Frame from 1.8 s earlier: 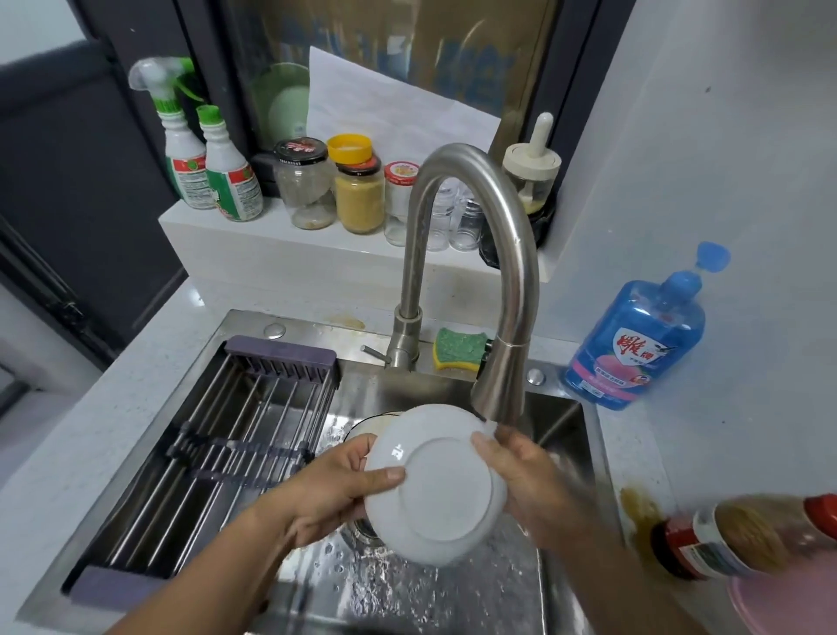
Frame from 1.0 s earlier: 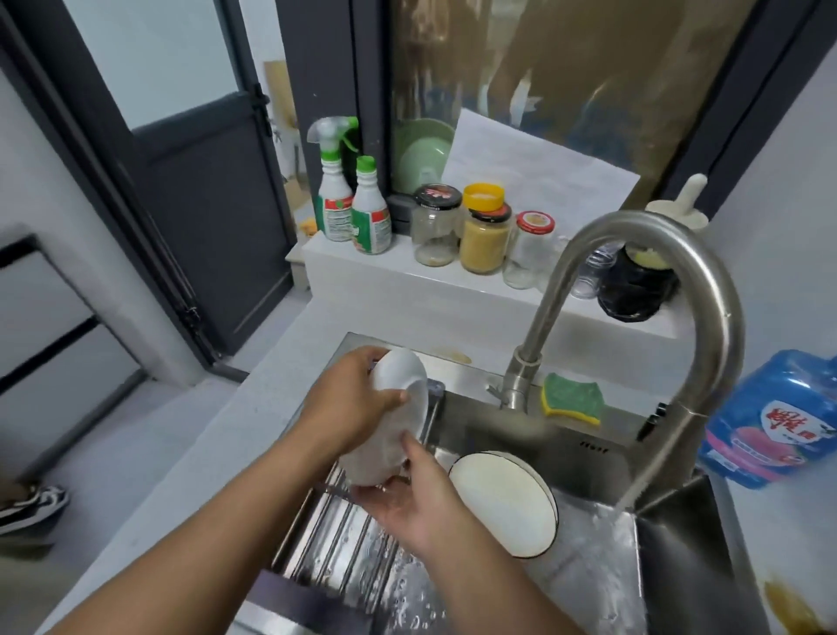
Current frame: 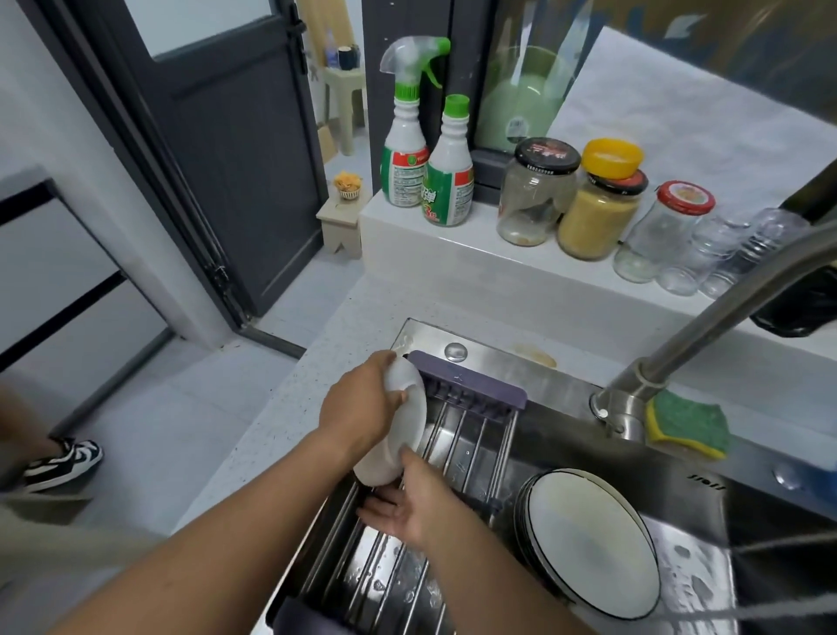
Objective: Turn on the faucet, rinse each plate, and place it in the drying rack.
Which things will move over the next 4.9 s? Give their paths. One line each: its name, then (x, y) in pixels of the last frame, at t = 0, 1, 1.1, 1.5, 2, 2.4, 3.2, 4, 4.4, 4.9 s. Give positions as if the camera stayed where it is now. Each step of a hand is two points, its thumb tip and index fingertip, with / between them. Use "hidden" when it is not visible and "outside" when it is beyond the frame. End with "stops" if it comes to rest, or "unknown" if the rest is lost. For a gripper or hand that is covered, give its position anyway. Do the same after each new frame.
smooth white plate: (395, 422) (392, 422) (386, 420) (380, 415) (398, 406) (377, 417) stops
ribbed white plate with dark rim: (594, 543) (594, 543) (594, 543) (594, 543) (594, 543) (594, 543) (598, 549) (715, 615) (729, 622) outside
left hand: (407, 385)/(391, 349) (418, 403)/(387, 341) (404, 399)/(383, 362) (381, 388)/(379, 393) (402, 388)/(393, 339) (512, 459)/(522, 448) (549, 571)/(542, 544) (671, 612)/(643, 585) (677, 574)/(681, 577) (669, 547)/(674, 561)
right hand: (391, 446)/(385, 468) (406, 419)/(395, 427) (410, 398)/(400, 405) (386, 409)/(401, 395) (411, 409)/(417, 399) (542, 496)/(530, 502) (697, 619)/(685, 625) (809, 628)/(779, 625) (757, 634)/(761, 575) outside

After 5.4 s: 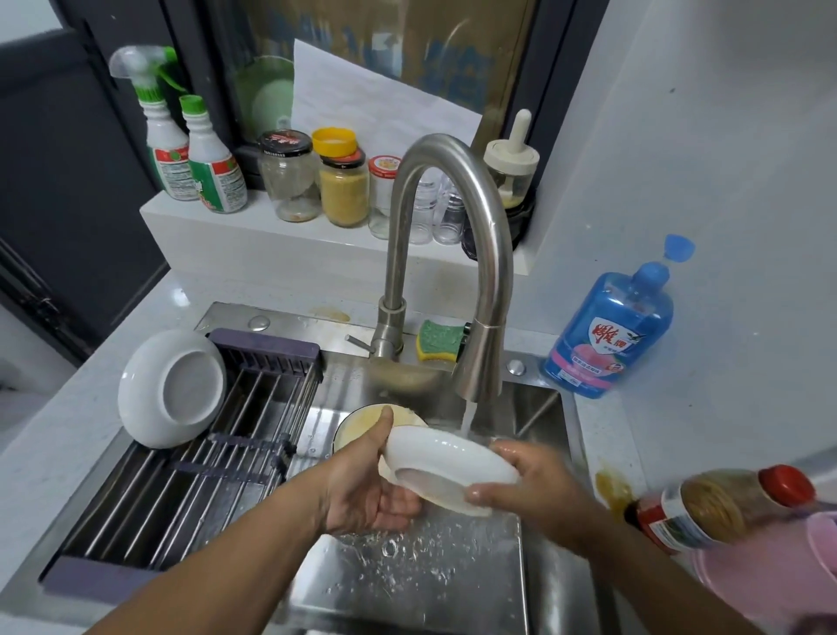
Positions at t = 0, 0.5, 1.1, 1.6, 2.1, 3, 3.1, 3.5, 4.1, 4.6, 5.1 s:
ribbed white plate with dark rim: (449, 470) (440, 467) (426, 454) (422, 482) (416, 451) (412, 434) (411, 433) (421, 442) (430, 457) (417, 448) (419, 472)
left hand: (388, 408)/(416, 468) (435, 494)/(429, 442) (422, 497)/(408, 435) (432, 473)/(438, 439) (413, 423)/(417, 415) unknown
right hand: (472, 498)/(471, 469) (467, 410)/(462, 417) (478, 406)/(466, 415) (406, 375)/(413, 401) (428, 379)/(429, 371) unknown

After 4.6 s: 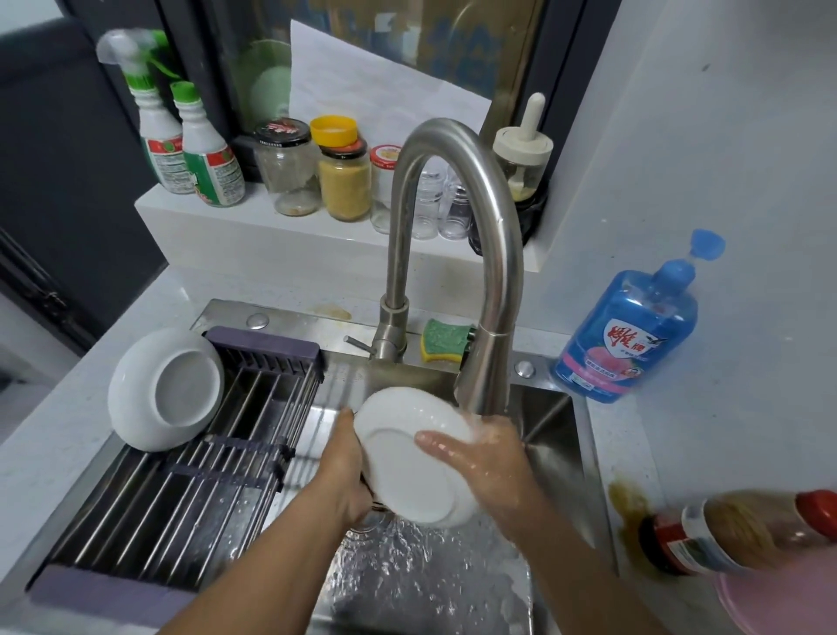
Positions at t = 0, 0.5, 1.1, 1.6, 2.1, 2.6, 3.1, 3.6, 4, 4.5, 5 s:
ribbed white plate with dark rim: (418, 457) (421, 482) (427, 456) (427, 446) (423, 449) (423, 463) (415, 457) (431, 463) (425, 472) (413, 464) (427, 456)
left hand: (353, 407)/(395, 431) (382, 447)/(402, 458) (365, 416)/(407, 441) (381, 410)/(381, 409) (428, 517)/(424, 468) (391, 458)/(391, 448) (364, 415)/(385, 423) (373, 417)/(407, 439) (389, 433)/(406, 466) (392, 470)/(414, 476) (397, 490)/(396, 457)
right hand: (421, 439)/(432, 431) (406, 549)/(407, 506) (397, 523)/(378, 501) (469, 454)/(486, 437) (463, 474)/(450, 476) (468, 445)/(482, 430) (437, 519)/(416, 484) (392, 520)/(373, 483) (464, 460)/(472, 490) (396, 475)/(425, 471) (477, 408)/(467, 420)

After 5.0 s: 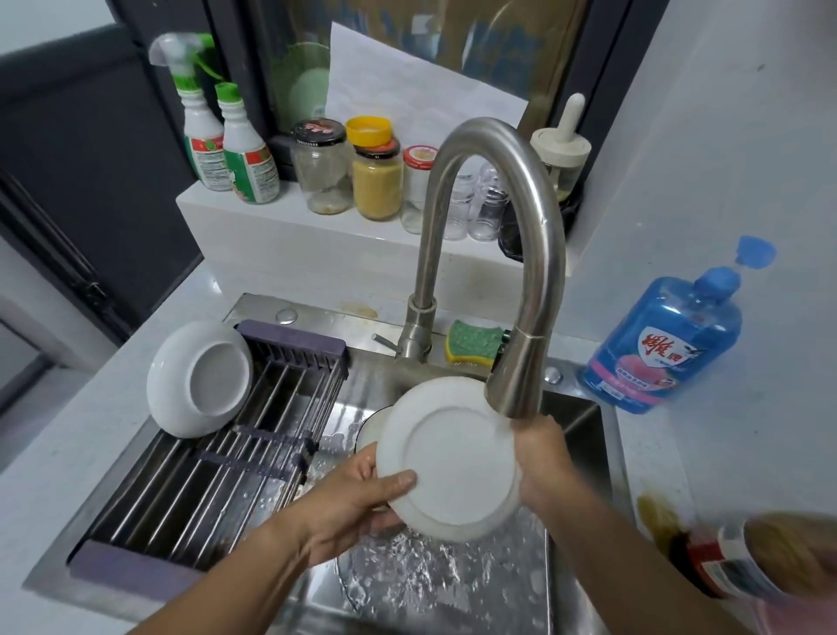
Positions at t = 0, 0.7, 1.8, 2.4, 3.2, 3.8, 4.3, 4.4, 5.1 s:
ribbed white plate with dark rim: (451, 458) (473, 453) (457, 468) (444, 459) (445, 498) (430, 492) (474, 458) (481, 450) (318, 388)
left hand: (421, 490)/(420, 457) (407, 407)/(438, 439) (432, 451)/(419, 448) (411, 511)/(421, 445) (455, 525)/(454, 487) (410, 529)/(420, 472) (473, 418)/(475, 416) (489, 407)/(488, 404) (342, 337)/(332, 327)
right hand: (503, 412)/(492, 424) (487, 433)/(494, 420) (515, 439)/(515, 453) (477, 470)/(470, 476) (507, 472)/(493, 493) (495, 464)/(486, 493) (507, 464)/(497, 490) (507, 464)/(486, 494) (310, 432)/(286, 447)

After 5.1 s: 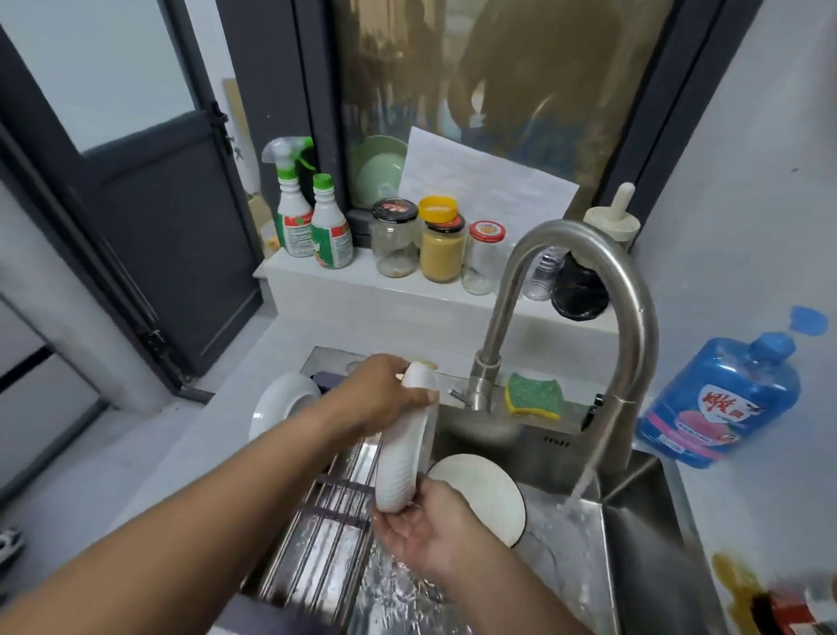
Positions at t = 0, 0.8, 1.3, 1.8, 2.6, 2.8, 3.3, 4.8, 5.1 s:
ribbed white plate with dark rim: (407, 439) (310, 438) (302, 436) (303, 438) (289, 429) stops
white plate with dark rim: (480, 499) (480, 499) (480, 499) (480, 499) (480, 499) (480, 499) (473, 500) (530, 513) (554, 538)
left hand: (441, 395)/(425, 385) (321, 393)/(324, 373) (305, 383)/(314, 366) (318, 399)/(314, 366) (399, 432)/(412, 418) (431, 480)/(432, 482) (451, 527)/(436, 533) (466, 483)/(476, 475) (480, 488)/(504, 512)
right hand: (401, 480)/(379, 494) (300, 464)/(279, 478) (292, 459)/(276, 476) (294, 458)/(297, 470) (435, 439)/(415, 442) (489, 454)/(483, 467) (536, 487)/(537, 495) (575, 512)/(579, 469) (551, 602)/(547, 576)

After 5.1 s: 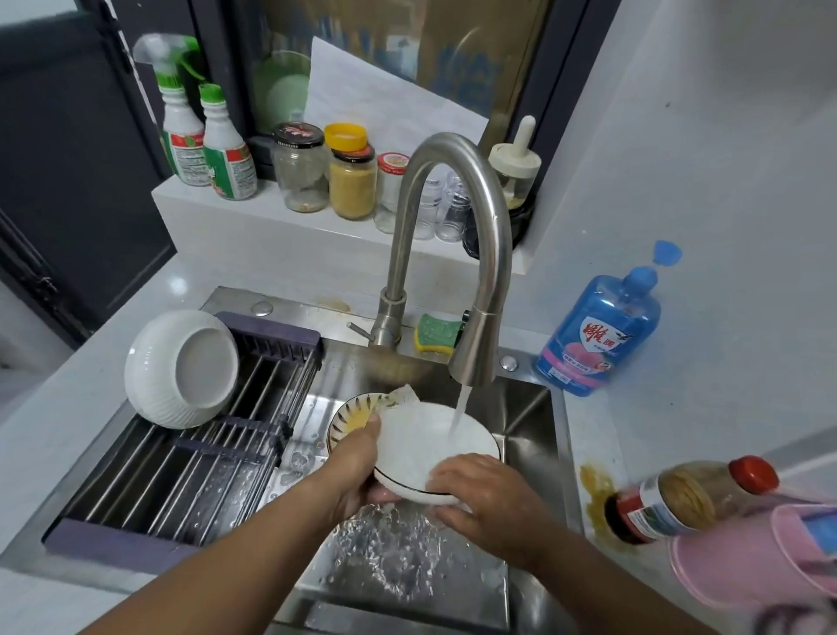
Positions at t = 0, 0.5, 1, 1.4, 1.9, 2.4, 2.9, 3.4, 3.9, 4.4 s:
white plate with dark rim: (433, 452) (435, 447) (444, 456) (428, 451) (422, 440) (441, 421) (442, 426) (433, 411) (440, 442) (431, 463)
left hand: (376, 415)/(399, 437) (393, 431)/(388, 425) (429, 431)/(435, 424) (401, 428)/(406, 426) (383, 387)/(385, 400) (389, 372)/(418, 399) (377, 400)/(420, 408) (388, 383)/(429, 401) (371, 417)/(410, 438) (434, 482)/(429, 443)
right hand: (425, 507)/(427, 487) (460, 415)/(459, 417) (434, 375)/(430, 380) (461, 392)/(462, 395) (431, 372)/(439, 398) (470, 380)/(464, 392) (472, 389)/(464, 388) (418, 429)/(427, 419) (453, 418)/(462, 419) (464, 411)/(456, 428)

